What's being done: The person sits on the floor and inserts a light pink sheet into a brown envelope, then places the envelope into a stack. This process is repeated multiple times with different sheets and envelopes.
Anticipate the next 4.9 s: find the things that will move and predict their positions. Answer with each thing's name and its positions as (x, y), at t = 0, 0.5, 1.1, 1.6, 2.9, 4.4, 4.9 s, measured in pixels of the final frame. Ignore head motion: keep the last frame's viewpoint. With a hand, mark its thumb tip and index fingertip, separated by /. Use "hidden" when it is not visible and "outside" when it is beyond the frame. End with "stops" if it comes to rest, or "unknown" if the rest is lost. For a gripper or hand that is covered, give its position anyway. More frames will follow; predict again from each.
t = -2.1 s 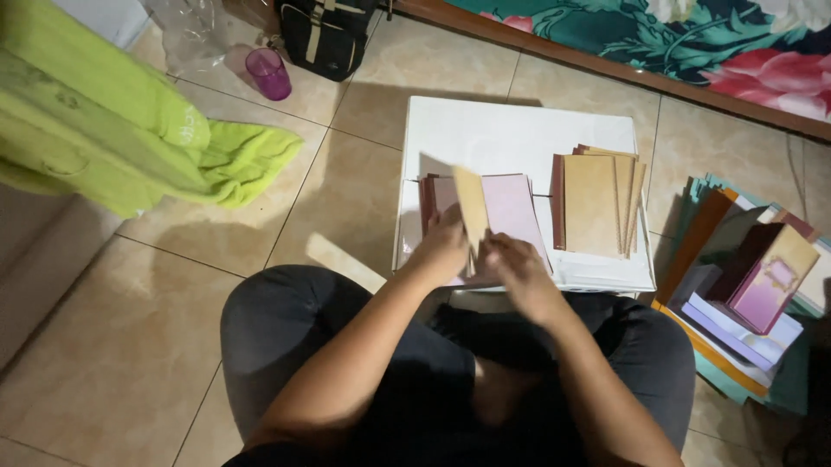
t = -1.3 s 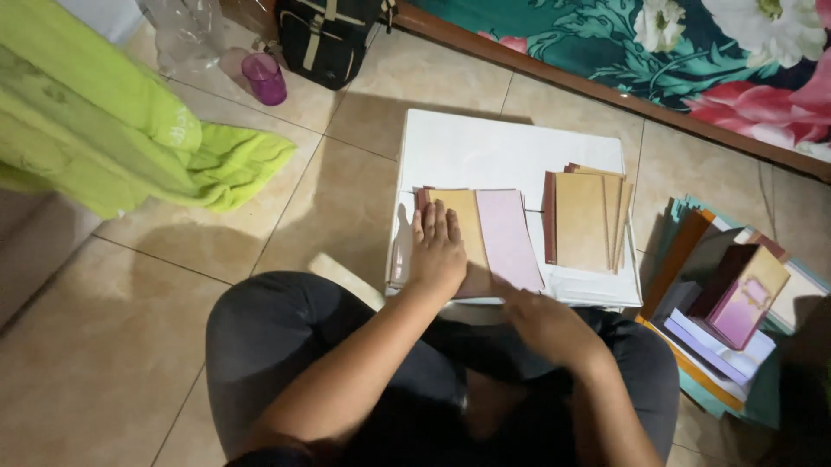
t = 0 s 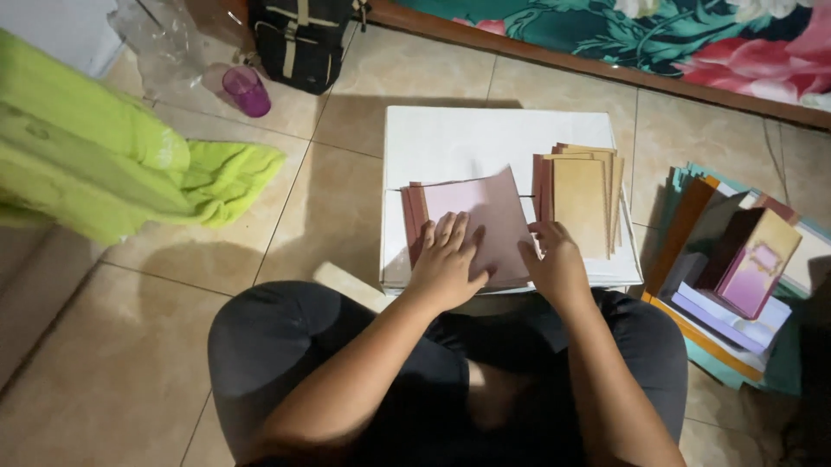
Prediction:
pink and tan folding card: (478, 230) (441, 232) (447, 239) (555, 206) (567, 214) hidden hidden
pink and tan folding card: hidden (472, 227) (472, 227) (472, 227) (439, 239) (566, 210) (566, 210)
pink and tan folding card: hidden hidden hidden hidden (493, 211) (473, 231) (468, 233)
left hand: (488, 271)/(474, 234) (458, 244)/(454, 212) (475, 294)/(458, 239) (517, 285)/(500, 230) (461, 249)/(450, 216) (480, 271)/(470, 231) (480, 271)/(462, 227)
right hand: (522, 241)/(529, 226) (474, 263)/(466, 224) (512, 252)/(509, 242) (580, 235)/(579, 219) (465, 255)/(466, 218) (519, 242)/(531, 225) (514, 247)/(528, 233)

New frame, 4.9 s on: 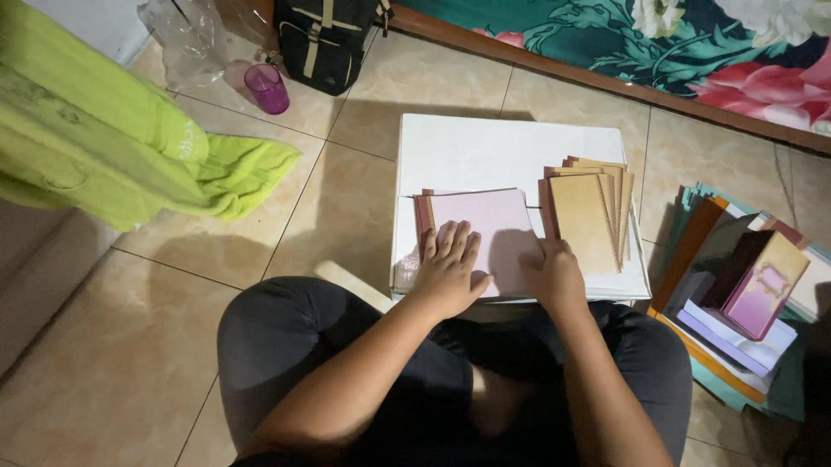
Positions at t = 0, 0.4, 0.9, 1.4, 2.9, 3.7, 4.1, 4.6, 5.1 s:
pink and tan folding card: (480, 239) (487, 239) (473, 243) (454, 240) (581, 219) stops
pink and tan folding card: hidden hidden hidden (508, 210) (481, 236) (481, 240) (478, 239) (460, 246) (462, 245)
left hand: (490, 277)/(475, 232) (488, 278)/(476, 233) (486, 263)/(466, 218) (469, 254)/(458, 221) (507, 292)/(484, 245) (508, 290)/(484, 244) (506, 275)/(479, 226) (469, 261)/(465, 228) (472, 302)/(469, 253)
right hand: (526, 256)/(540, 242) (534, 247)/(547, 233) (510, 255)/(504, 248) (470, 232)/(468, 197) (527, 260)/(537, 246) (540, 257)/(545, 240) (519, 264)/(526, 245) (479, 261)/(481, 229) (511, 300)/(505, 290)

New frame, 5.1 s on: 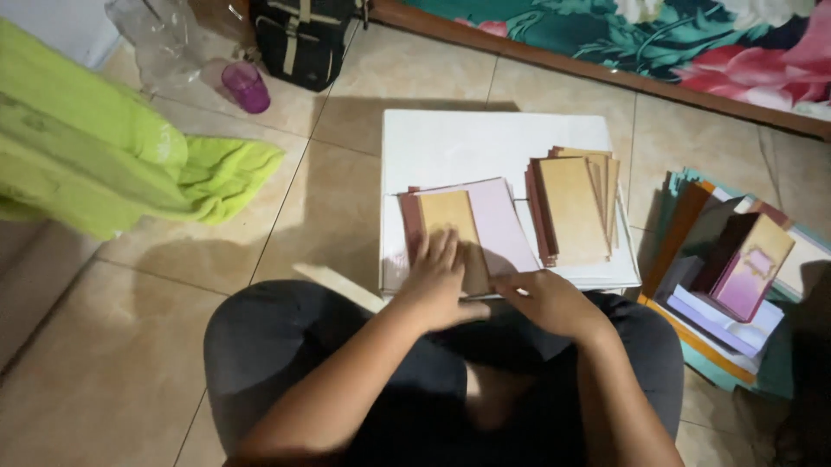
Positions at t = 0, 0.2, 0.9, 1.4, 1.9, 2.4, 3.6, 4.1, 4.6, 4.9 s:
pink and tan folding card: (449, 237) (478, 240) (569, 197) (569, 197) (569, 197) (569, 197) hidden hidden hidden hidden
pink and tan folding card: (496, 227) (496, 227) (477, 226) (439, 234) (439, 236) (456, 224) (572, 203) (572, 203) (572, 203) hidden
pink and tan folding card: hidden hidden hidden (490, 208) (490, 208) (490, 208) (443, 237) (433, 232) (452, 247) (537, 199)
left hand: (463, 294)/(456, 244) (494, 292)/(491, 253) (490, 271)/(474, 228) (463, 234)/(438, 191) (455, 244)/(447, 210) (487, 277)/(473, 255) (447, 232)/(434, 200) (444, 244)/(436, 208) (466, 299)/(466, 264) (517, 277)/(502, 223)
right hand: (502, 290)/(495, 280) (518, 253)/(511, 243) (520, 238)/(532, 225) (471, 283)/(469, 250) (464, 259)/(462, 220) (505, 246)/(503, 229) (470, 283)/(469, 248) (448, 234)/(442, 202) (507, 267)/(508, 254) (567, 228)/(562, 211)

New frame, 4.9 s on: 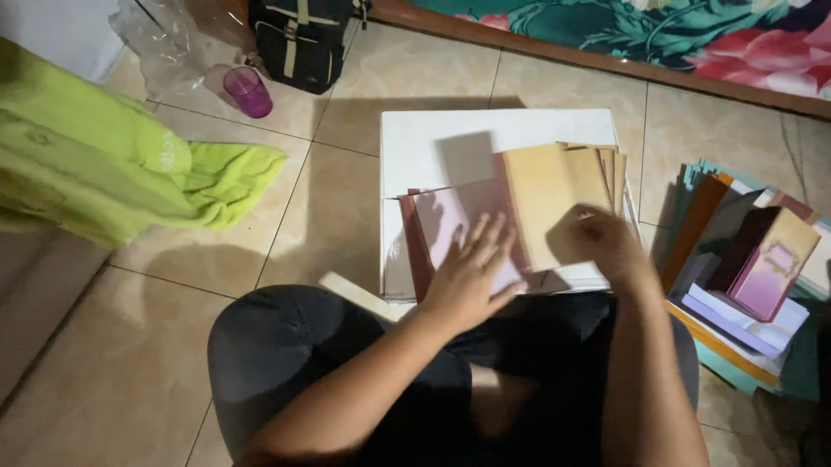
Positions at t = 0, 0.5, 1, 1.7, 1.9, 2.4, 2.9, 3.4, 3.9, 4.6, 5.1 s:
pink and tan folding card: (541, 206) (565, 153) stops
pink and tan folding card: (458, 226) (461, 242) (445, 252) (445, 257) (448, 250) (570, 210) (563, 215) stops
pink and tan folding card: hidden hidden (470, 235) (470, 235) (470, 235) (470, 235) (461, 244) (459, 248) (427, 255) (438, 249) (461, 234)
left hand: (520, 285)/(505, 230) (500, 288)/(476, 247) (467, 252)/(459, 217) (474, 273)/(457, 232) (458, 298)/(460, 269) (502, 288)/(477, 229) (485, 305)/(474, 240) (491, 292)/(470, 242) (454, 236)/(428, 198) (453, 245)/(441, 210) (499, 285)/(477, 237)
right hand: (572, 235)/(568, 217) (529, 243)/(533, 248) (487, 276)/(487, 260) (493, 300)/(485, 264) (498, 266)/(499, 254) (600, 208)/(626, 196) (513, 253)/(527, 233) (528, 248)/(532, 242) (469, 283)/(467, 265) (496, 308)/(481, 289) (510, 245)/(508, 246)

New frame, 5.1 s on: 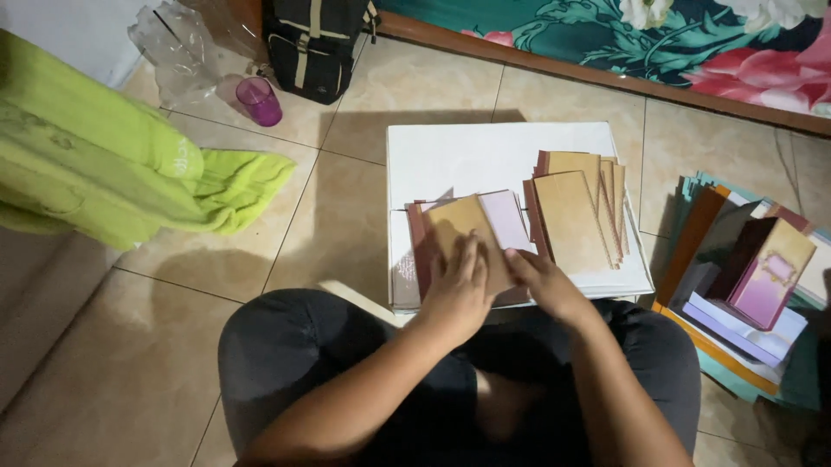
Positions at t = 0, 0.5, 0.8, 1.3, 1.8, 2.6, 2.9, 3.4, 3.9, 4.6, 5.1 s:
pink and tan folding card: (466, 243) (566, 215) (566, 215) (566, 215) (566, 215) (566, 215) (566, 215) hidden hidden hidden hidden
pink and tan folding card: (504, 221) (504, 221) (468, 243) (465, 246) (431, 247) (437, 244) (469, 237) (585, 210) stops
pink and tan folding card: hidden hidden hidden hidden (484, 228) (484, 228) (484, 228) (484, 228) (460, 246) (431, 256) (439, 269)
left hand: (501, 294)/(480, 247) (499, 286)/(487, 244) (490, 283)/(474, 243) (484, 285)/(471, 252) (473, 242)/(444, 200) (482, 297)/(460, 243) (508, 287)/(497, 267) (491, 281)/(476, 240) (480, 268)/(469, 234) (454, 260)/(444, 222) (481, 318)/(463, 285)
right hand: (512, 256)/(510, 257) (607, 231)/(633, 213) (510, 262)/(524, 243) (521, 249)/(528, 231) (487, 272)/(477, 253) (514, 290)/(501, 267) (519, 260)/(509, 259) (607, 234)/(624, 220) (504, 259)/(502, 247) (465, 261)/(457, 227) (511, 266)/(510, 261)

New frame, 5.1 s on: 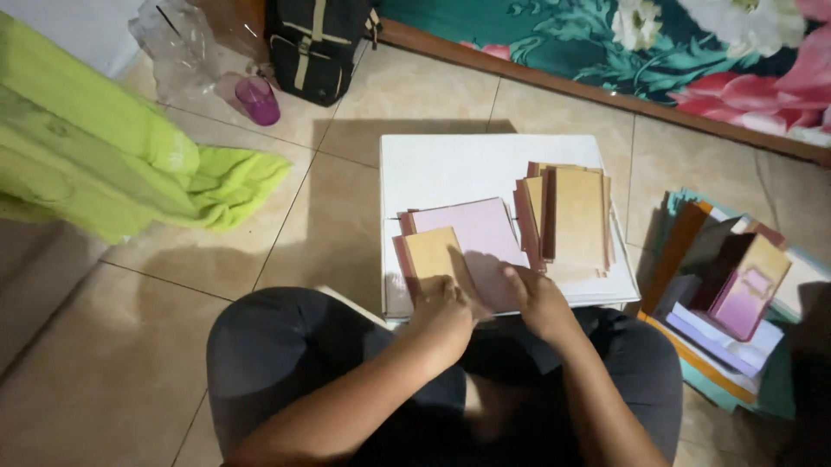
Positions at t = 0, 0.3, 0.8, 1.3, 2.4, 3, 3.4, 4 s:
pink and tan folding card: (439, 269) (503, 236) (542, 173) stops
pink and tan folding card: (486, 240) (486, 240) (472, 252) (446, 262) (456, 267) (553, 225) (566, 231) (566, 231)
stack of pink sheets: (465, 259) (465, 259) (465, 259) (465, 259) (465, 259) (465, 259) (461, 259) (445, 255)
left hand: (475, 321)/(458, 288) (508, 312)/(497, 269) (484, 285)/(470, 244) (454, 244)/(421, 212) (474, 312)/(456, 284) (493, 316)/(479, 255) (481, 322)/(475, 268) (410, 235)/(392, 211)
right hand: (507, 269)/(505, 265) (537, 268)/(532, 252) (518, 270)/(528, 251) (463, 320)/(459, 278) (509, 282)/(511, 273) (545, 254)/(567, 242) (507, 276)/(520, 257) (484, 275)/(488, 260)

